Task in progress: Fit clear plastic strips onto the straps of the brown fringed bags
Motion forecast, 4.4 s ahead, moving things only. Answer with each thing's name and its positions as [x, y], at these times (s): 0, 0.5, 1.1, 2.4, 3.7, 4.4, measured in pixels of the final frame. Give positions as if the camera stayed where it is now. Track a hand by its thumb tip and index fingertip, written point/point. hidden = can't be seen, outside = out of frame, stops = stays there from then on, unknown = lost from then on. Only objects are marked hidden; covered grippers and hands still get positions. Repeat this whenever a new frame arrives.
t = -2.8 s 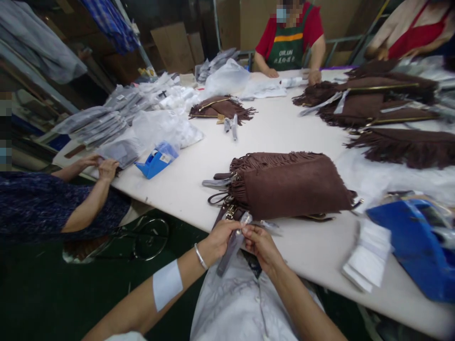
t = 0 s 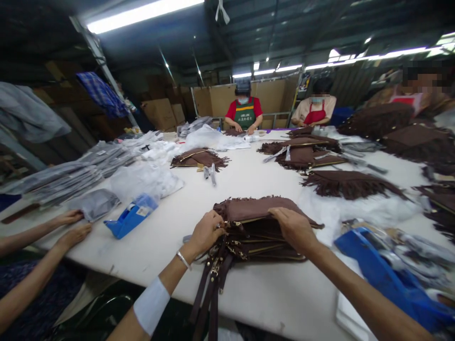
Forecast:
brown fringed bag: [259, 210] [259, 226] stops
left hand: [222, 230]/[224, 230] [220, 260]/[224, 256] [229, 250]/[228, 250] [245, 280]/[245, 271] [349, 308]/[355, 301] [332, 305]/[341, 305]
right hand: [280, 221]/[269, 214] [277, 255]/[267, 245] [233, 261]/[231, 269] [370, 326]/[360, 313] [426, 332]/[409, 323] outside

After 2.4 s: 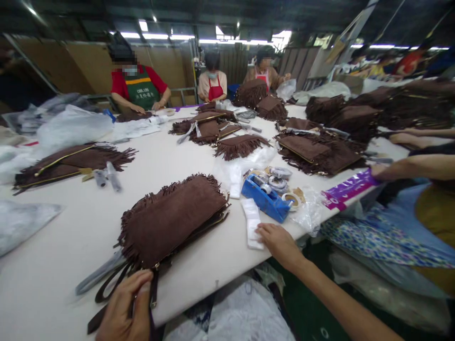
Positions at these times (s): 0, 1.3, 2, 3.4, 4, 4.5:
clear plastic sleeve: hidden hidden hidden [253, 226] [173, 318] [157, 316]
left hand: [158, 285]/[160, 273] [248, 237]/[251, 230] [240, 243]/[246, 238] [250, 236]/[252, 223] [180, 295]/[175, 306] [163, 315]/[158, 326]
right hand: [262, 239]/[257, 234] [280, 223]/[275, 223] [302, 204]/[303, 196] [258, 283]/[259, 291] [178, 292]/[179, 290] [165, 289]/[170, 290]

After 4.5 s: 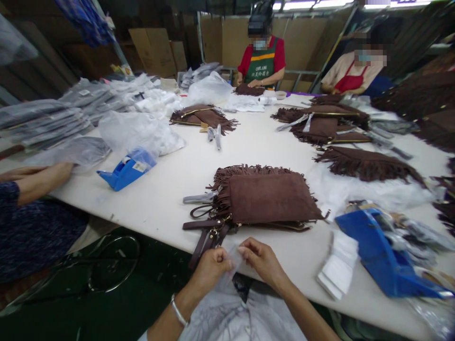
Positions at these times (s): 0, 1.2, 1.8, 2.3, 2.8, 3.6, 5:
clear plastic sleeve: [230, 260] [220, 260] [220, 259] [229, 255] [235, 244] [238, 238] [243, 242]
left hand: [235, 263]/[229, 267] [218, 265]/[215, 270] [223, 260]/[218, 266] [232, 246]/[233, 249] [234, 240]/[234, 238] [235, 232]/[235, 226] [244, 229]/[246, 232]
right hand: [242, 247]/[243, 250] [232, 236]/[232, 240] [232, 237]/[232, 243] [238, 239]/[235, 234] [244, 236]/[242, 242] [248, 229]/[245, 235] [250, 238]/[242, 233]

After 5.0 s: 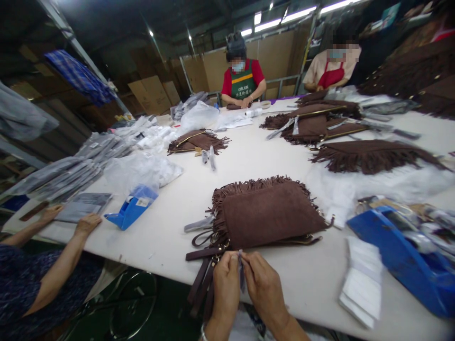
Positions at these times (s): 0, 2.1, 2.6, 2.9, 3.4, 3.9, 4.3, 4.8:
clear plastic sleeve: [241, 270] hidden hidden [242, 273] [236, 276] [228, 271] [227, 273] [232, 276]
right hand: [248, 265]/[239, 260] outside outside unknown

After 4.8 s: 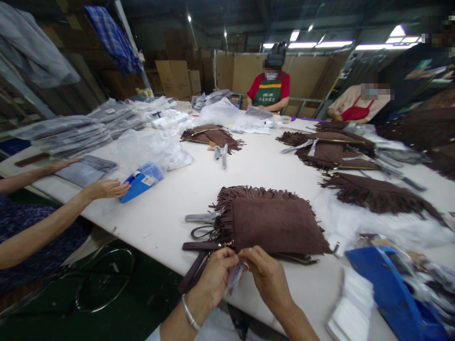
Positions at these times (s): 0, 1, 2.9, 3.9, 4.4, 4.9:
clear plastic sleeve: [235, 276] [241, 275] [244, 271] [246, 274] [244, 266] [247, 269]
right hand: [249, 258]/[240, 260] [249, 256]/[246, 251] [250, 270]/[246, 256] [248, 261]/[248, 265] [250, 270]/[257, 262] outside/[408, 338]

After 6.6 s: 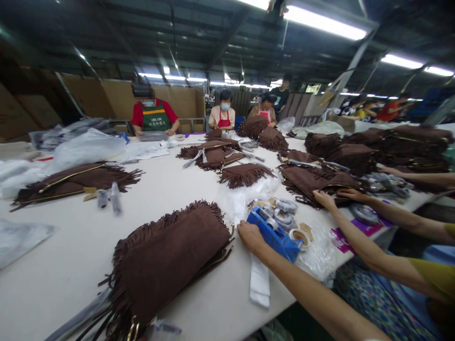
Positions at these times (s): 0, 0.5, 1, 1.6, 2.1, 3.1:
clear plastic sleeve: [239, 210] [238, 217] [239, 262] outside outside outside
right hand: [243, 229]/[240, 231] [241, 228]/[241, 229] [243, 246]/[248, 259] [184, 333]/[187, 335] outside outside

